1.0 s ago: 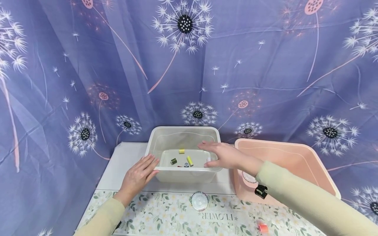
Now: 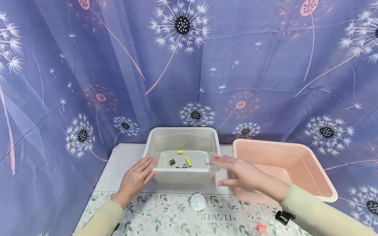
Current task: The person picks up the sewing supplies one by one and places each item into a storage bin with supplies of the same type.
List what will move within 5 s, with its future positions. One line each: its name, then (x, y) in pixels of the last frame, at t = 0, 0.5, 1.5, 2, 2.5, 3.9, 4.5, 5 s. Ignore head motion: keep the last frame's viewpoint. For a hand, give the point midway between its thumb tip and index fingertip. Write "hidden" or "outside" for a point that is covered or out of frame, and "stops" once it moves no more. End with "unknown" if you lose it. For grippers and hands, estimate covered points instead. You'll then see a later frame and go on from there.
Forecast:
right hand: (216, 172) (222, 179) (227, 200) (227, 210) (229, 213) (248, 220) (253, 223) (255, 224)

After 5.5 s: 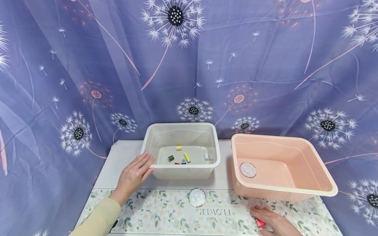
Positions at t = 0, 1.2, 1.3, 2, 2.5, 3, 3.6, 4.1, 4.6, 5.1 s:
pink-red thread spool: (260, 222) (260, 220) (260, 220) (252, 217) (240, 214) (229, 205) (218, 189) (213, 179) (212, 171) (207, 162)
right hand: (254, 220) (254, 220) (254, 219) (247, 216) (235, 212) (223, 203) (214, 188) (211, 178) (209, 169) (205, 161)

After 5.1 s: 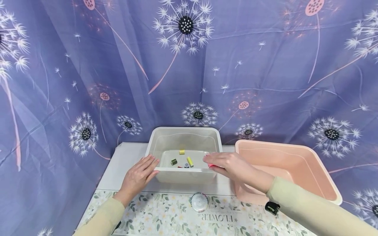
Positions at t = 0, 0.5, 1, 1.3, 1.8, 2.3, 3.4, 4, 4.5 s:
pink-red thread spool: (211, 166) (207, 160) (201, 153) (198, 148) (195, 142) (194, 140) (200, 157) stops
right hand: (209, 165) (204, 158) (198, 152) (195, 148) (192, 142) (191, 141) (196, 143) (205, 150) (216, 154)

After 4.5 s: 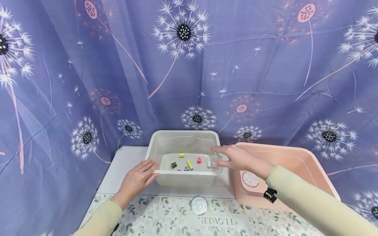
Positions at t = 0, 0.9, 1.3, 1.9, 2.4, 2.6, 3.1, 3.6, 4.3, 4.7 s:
left hand: (160, 170) (155, 167) (153, 168) (153, 174) (155, 181) (156, 185) (163, 194) (169, 202) (183, 206) (190, 206)
right hand: (215, 156) (237, 166) (246, 172) (261, 181) (275, 188) (280, 190) (288, 193) (291, 196) stops

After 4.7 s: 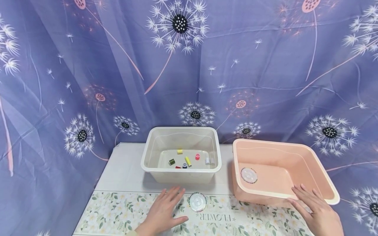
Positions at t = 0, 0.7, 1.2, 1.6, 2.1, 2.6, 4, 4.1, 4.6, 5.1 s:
left hand: (188, 204) (194, 201) (198, 202) stops

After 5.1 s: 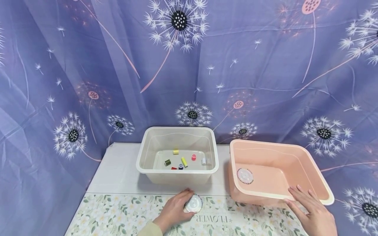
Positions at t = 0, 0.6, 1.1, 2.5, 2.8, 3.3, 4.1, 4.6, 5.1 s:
white wheel of sewing pins: (194, 203) (194, 203) (194, 204) (194, 204) (195, 203) (197, 202) (207, 200) (212, 197) (215, 193)
left hand: (196, 203) (197, 203) (197, 203) (198, 203) (198, 202) (199, 201) (209, 200) (213, 196) (218, 193)

